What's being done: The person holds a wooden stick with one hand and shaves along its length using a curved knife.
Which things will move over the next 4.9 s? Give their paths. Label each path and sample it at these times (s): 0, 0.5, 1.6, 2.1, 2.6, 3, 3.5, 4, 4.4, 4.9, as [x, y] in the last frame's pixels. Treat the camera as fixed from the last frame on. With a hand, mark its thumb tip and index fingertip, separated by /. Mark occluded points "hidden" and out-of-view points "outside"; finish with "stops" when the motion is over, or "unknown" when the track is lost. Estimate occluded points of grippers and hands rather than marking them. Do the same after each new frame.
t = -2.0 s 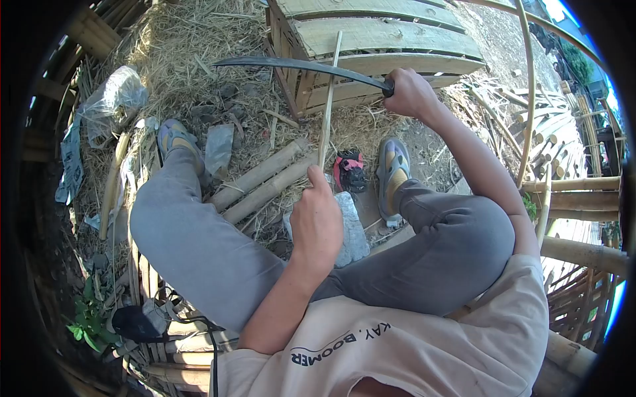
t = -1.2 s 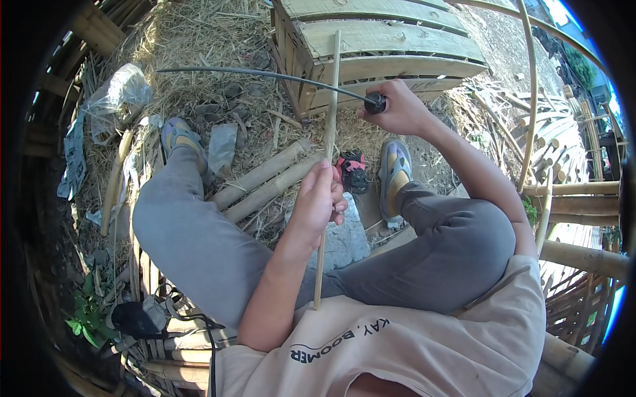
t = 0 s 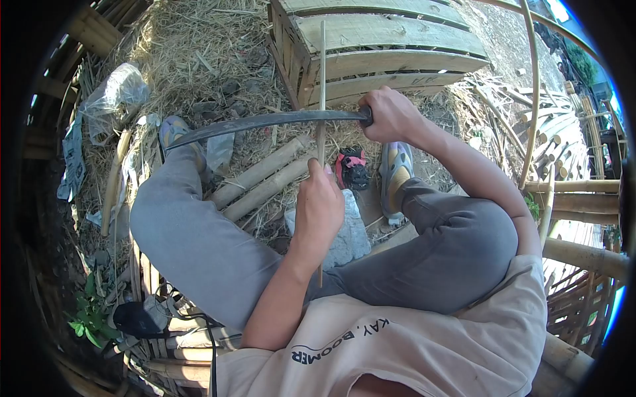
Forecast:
curved knife with dark handle: [275, 118] [276, 124] [268, 133] [276, 121] [289, 113] [307, 81] [269, 118] [279, 115] [305, 80] [269, 116]
left hand: [328, 168]/[321, 171] [327, 168]/[322, 175] [324, 173]/[316, 174] [320, 173]/[313, 177] [317, 171]/[310, 175] [317, 183]/[310, 180] [324, 176]/[317, 178] [320, 175]/[314, 180] [320, 178]/[314, 183] [320, 186]/[312, 181]
right hand: [370, 122]/[372, 116] [372, 120]/[370, 108] [368, 125]/[361, 111] [370, 118]/[368, 105] [381, 111]/[380, 101] [389, 110]/[385, 102] [369, 122]/[362, 107] [374, 115]/[370, 102] [386, 118]/[381, 109] [367, 121]/[363, 106]

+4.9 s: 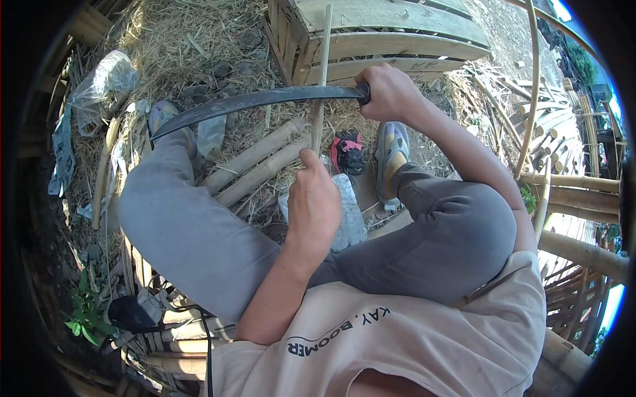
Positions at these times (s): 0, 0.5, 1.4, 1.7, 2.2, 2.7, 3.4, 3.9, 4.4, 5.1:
wooden stick: [316, 142] [316, 144] [316, 147] [315, 148] [309, 149] [313, 154] [320, 156] [321, 169] stops
curved knife with dark handle: [263, 97] [277, 80] [262, 95] [270, 75] [284, 63] [271, 81] [272, 91] [269, 105] [272, 104] [280, 97]
left hand: [317, 171]/[309, 166] [318, 169]/[311, 167] [322, 167]/[315, 171] [320, 165]/[314, 170] [316, 163]/[309, 171] [319, 167]/[313, 175] [322, 174]/[315, 181] [323, 193]/[312, 194] [323, 184]/[314, 189] [329, 184]/[319, 188]
right hand: [368, 104]/[363, 89] [374, 93]/[370, 78] [374, 102]/[368, 91] [374, 93]/[367, 80] [383, 82]/[380, 72] [373, 97]/[373, 90] [360, 106]/[383, 103] [361, 108]/[379, 106] [378, 103]/[378, 98] [382, 102]/[382, 94]

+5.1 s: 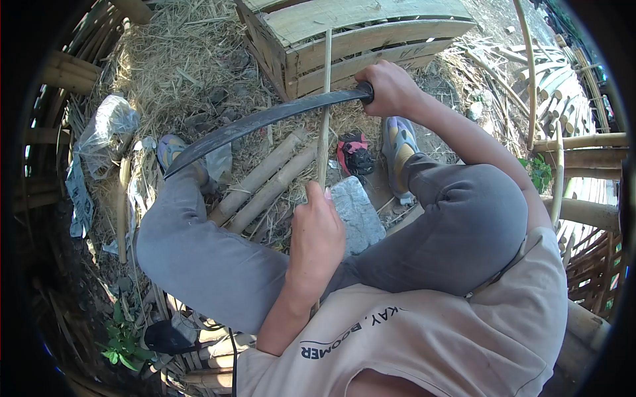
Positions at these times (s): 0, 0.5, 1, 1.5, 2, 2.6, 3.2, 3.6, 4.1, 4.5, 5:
curved knife with dark handle: [271, 115] [302, 63] [264, 108] [272, 98] [272, 66] [296, 46] [263, 116] [267, 105] [315, 28] [274, 148] [255, 94]
left hand: [329, 193]/[321, 198] [321, 189]/[317, 200] [326, 195]/[316, 197] [330, 196]/[322, 201] [329, 194]/[319, 197] [328, 192]/[323, 203] [325, 195]/[317, 196] [327, 194]/[319, 198] [326, 198]/[320, 206] [329, 199]/[324, 210] [316, 191]/[313, 205]
right hand: [371, 100]/[370, 92] [390, 82]/[390, 75] [367, 100]/[363, 95] [370, 89]/[369, 81] [369, 90]/[367, 88] [381, 73]/[375, 64] [363, 98]/[359, 88] [365, 90]/[362, 81] [386, 75]/[384, 70] [360, 110]/[353, 102] [346, 96]/[359, 91]

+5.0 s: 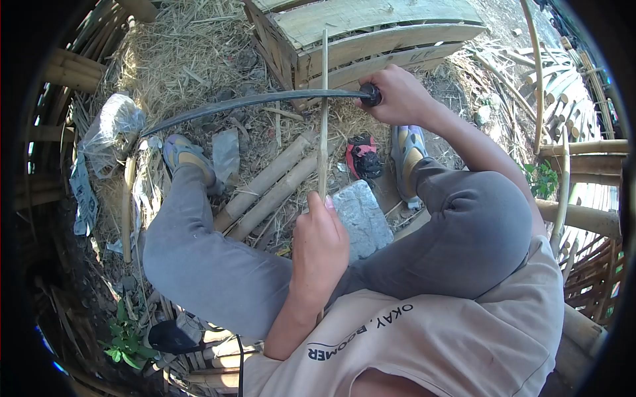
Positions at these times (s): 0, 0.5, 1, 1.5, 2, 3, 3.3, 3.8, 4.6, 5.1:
curved knife with dark handle: [265, 97] [266, 113] [267, 119] [317, 35] [270, 100] [264, 99] [269, 103] [302, 43] [300, 41] [269, 82]
right hand: [359, 102]/[371, 96] [360, 110]/[374, 104] [373, 102]/[370, 94] [394, 82]/[391, 76] [376, 100]/[370, 87] [375, 100]/[371, 89] [376, 97]/[374, 87] [386, 77]/[383, 67] [384, 81]/[381, 72] [378, 91]/[373, 79]

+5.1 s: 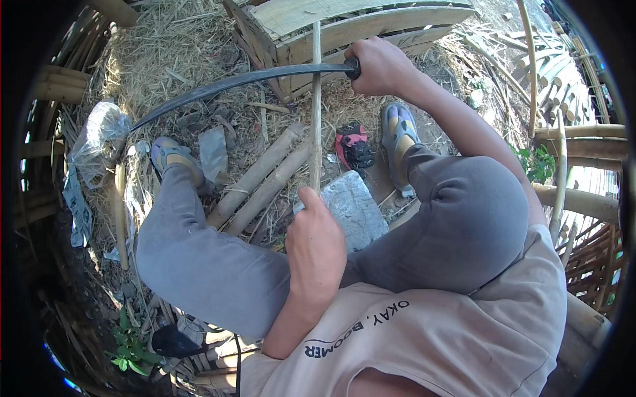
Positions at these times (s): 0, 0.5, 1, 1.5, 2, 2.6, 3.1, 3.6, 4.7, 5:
wooden stick: [315, 175] [329, 186] [315, 177] [326, 163] [334, 169] [337, 172] [345, 174] [337, 167] [306, 159] [311, 158]
curved knife with dark handle: [248, 76] [271, 102] [314, 4] [273, 49] outside outside [422, 71] [334, 22] [270, 72] [261, 91]
left hand: [320, 203]/[312, 206] [333, 208]/[322, 211] [322, 189]/[318, 205] [334, 174]/[339, 167] [333, 168]/[351, 159] [306, 166]/[354, 152] [319, 163]/[362, 152] [341, 165]/[361, 171] [314, 178]/[306, 177] [319, 179]/[314, 183]
right hand: [363, 78]/[357, 66] [371, 87]/[359, 75] [386, 64]/[397, 59] [412, 72]/[419, 61] [390, 56]/[442, 69] [366, 22]/[397, 34] [362, 18]/[388, 33] [355, 70]/[381, 67] [355, 109]/[379, 93] [361, 101]/[370, 89]

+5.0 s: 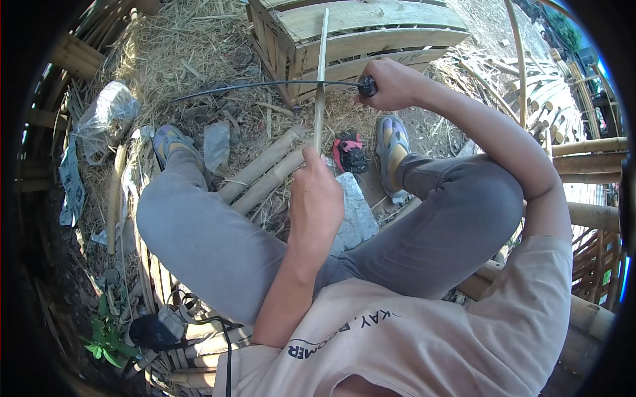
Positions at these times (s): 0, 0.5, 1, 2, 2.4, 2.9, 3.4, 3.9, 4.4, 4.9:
wooden stick: [318, 141] [320, 148] [336, 139] [327, 142] [333, 142] [327, 144] [332, 146] [330, 149] [330, 148] [337, 146]
curved knife with dark handle: [278, 82] [285, 70] [278, 86] [273, 81] [274, 81] [289, 68] [275, 81] [308, 45] [273, 77] [271, 94]
left hand: [323, 158]/[318, 164] [324, 159]/[322, 170] [343, 152]/[340, 161] [338, 154]/[332, 165] [344, 151]/[341, 167] [336, 152]/[337, 165] [347, 150]/[341, 168] [334, 153]/[339, 167] [341, 152]/[340, 172] [346, 157]/[347, 174]
right hand: [363, 100]/[371, 91] [382, 82]/[382, 76] [375, 95]/[378, 87] [371, 99]/[373, 94] [378, 92]/[373, 82] [387, 83]/[387, 74] [378, 97]/[378, 92] [391, 78]/[394, 73] [372, 101]/[375, 96] [379, 96]/[375, 87]

